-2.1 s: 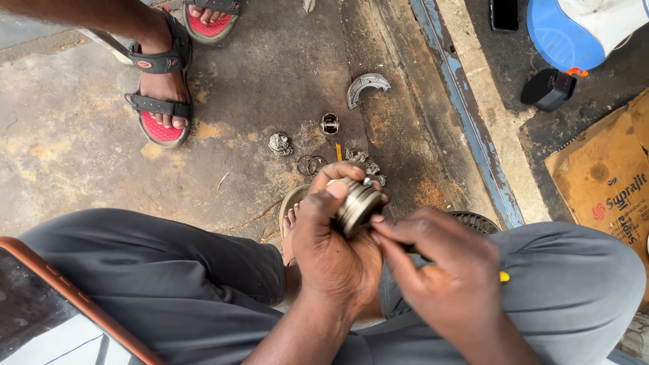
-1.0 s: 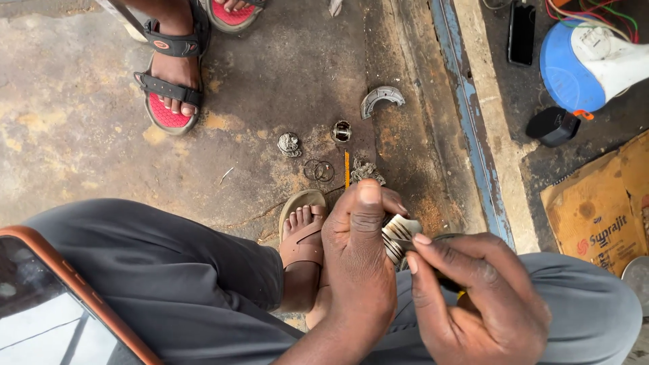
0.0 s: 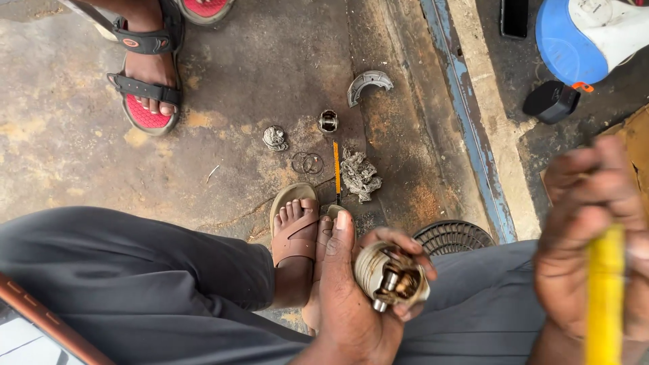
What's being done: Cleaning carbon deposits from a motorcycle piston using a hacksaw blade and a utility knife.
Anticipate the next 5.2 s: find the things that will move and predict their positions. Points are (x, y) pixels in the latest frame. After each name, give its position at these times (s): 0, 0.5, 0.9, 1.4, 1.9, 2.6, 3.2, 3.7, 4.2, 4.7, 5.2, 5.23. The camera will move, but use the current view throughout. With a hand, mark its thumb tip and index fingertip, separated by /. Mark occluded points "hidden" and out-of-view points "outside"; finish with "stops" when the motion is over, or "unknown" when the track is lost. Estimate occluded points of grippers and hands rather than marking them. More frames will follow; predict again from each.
metal piston with ring grooves: (390, 276) (407, 300) (412, 302) (405, 250) (377, 259) (373, 261) (372, 260) (378, 256) (381, 256) (383, 255) stops
yellow utility knife: (605, 289) (550, 271) (555, 237) (562, 190) (532, 220) (533, 215) (529, 226) (526, 262) (522, 279) (518, 287) stops
left hand: (339, 216)/(404, 250) (364, 236)/(421, 265) (381, 243)/(429, 268) (385, 221)/(402, 212) (358, 222)/(380, 224) (336, 213)/(384, 230) (339, 218)/(381, 230) (351, 216)/(386, 228) (360, 217)/(384, 227) (366, 216)/(383, 226) (373, 217)/(387, 228) (373, 216)/(387, 228)
right hand: (623, 221)/(598, 164) (585, 227)/(570, 147) (629, 230)/(647, 188) (490, 227)/(476, 219) (419, 261)/(428, 239) (427, 266)/(430, 249) (420, 268)/(422, 255) (418, 271)/(428, 250) (413, 268)/(423, 251) stops

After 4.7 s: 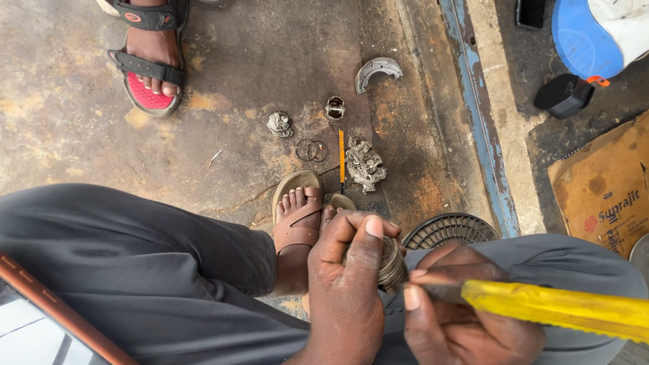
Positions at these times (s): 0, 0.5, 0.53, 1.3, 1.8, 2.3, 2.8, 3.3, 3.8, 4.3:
metal piston with ring grooves: (390, 265) (394, 263) (394, 263) (396, 264) (396, 265) (398, 268) (396, 269) (391, 275) (388, 294) (391, 295)
yellow utility knife: (537, 305) (541, 312) (544, 308) (545, 307) (545, 307) (546, 295) (550, 288) (555, 282) (558, 291) (559, 304)
left hand: (373, 223)/(390, 233) (380, 224)/(394, 236) (380, 224)/(394, 236) (379, 222)/(397, 237) (381, 224)/(397, 237) (382, 224)/(398, 242) (378, 224)/(397, 240) (362, 226)/(399, 244) (359, 247)/(393, 261) (367, 246)/(399, 264)
right hand: (419, 283)/(431, 267) (419, 283)/(432, 266) (421, 281)/(434, 264) (423, 282)/(438, 268) (421, 284)/(434, 270) (424, 280)/(435, 269) (434, 279)/(443, 263) (439, 280)/(449, 261) (447, 285)/(456, 271) (446, 292)/(458, 283)

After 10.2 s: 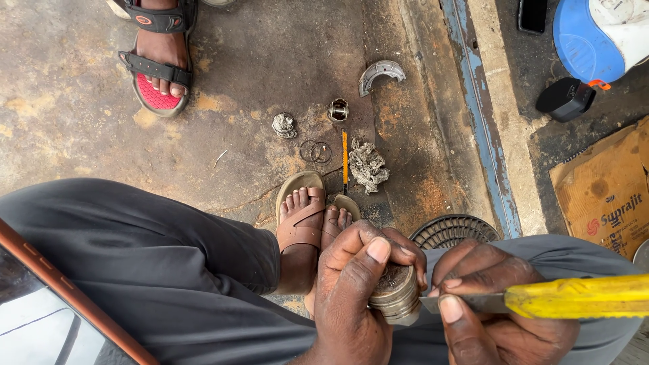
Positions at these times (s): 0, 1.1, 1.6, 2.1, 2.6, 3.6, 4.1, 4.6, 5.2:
yellow utility knife: (558, 299) (557, 298) (557, 298) (556, 302) (556, 295) (556, 290) stops

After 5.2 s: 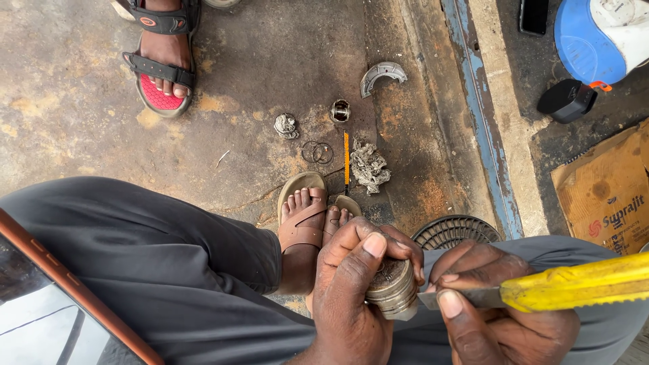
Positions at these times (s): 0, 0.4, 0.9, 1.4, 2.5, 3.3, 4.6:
yellow utility knife: (555, 288) (554, 290) (554, 288) (553, 290) (553, 293) (554, 295) (552, 301)

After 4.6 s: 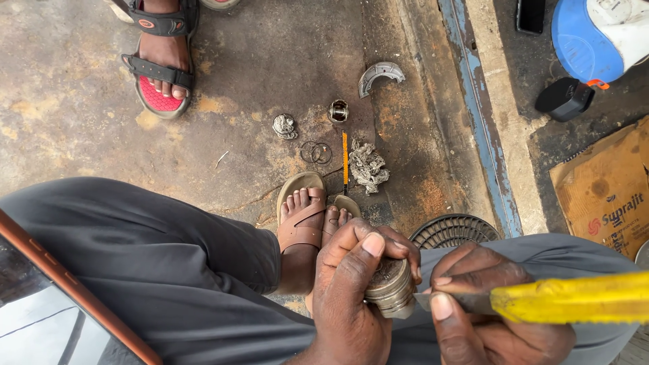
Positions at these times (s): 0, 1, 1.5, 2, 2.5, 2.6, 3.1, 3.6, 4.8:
metal piston with ring grooves: (390, 287) (384, 266) (382, 261) (382, 260) (379, 256) (378, 255) (376, 256) (374, 256) (382, 260)
yellow utility knife: (550, 301) (552, 294) (545, 299) (542, 302) (541, 314) (544, 298) (565, 281) (567, 279) (551, 301)
left hand: (367, 239)/(393, 255) (408, 247)/(399, 240) (403, 235)/(396, 236) (402, 231)/(397, 235) (397, 230)/(384, 222) (396, 230)/(382, 219) (390, 229)/(375, 224) (389, 231)/(375, 225) (401, 238)/(388, 231)
right hand: (439, 290)/(448, 278) (445, 282)/(454, 271) (436, 284)/(447, 272) (434, 279)/(444, 274) (431, 275)/(443, 269) (433, 274)/(442, 271) (426, 273)/(433, 265) (423, 274)/(431, 265) (436, 276)/(444, 265)

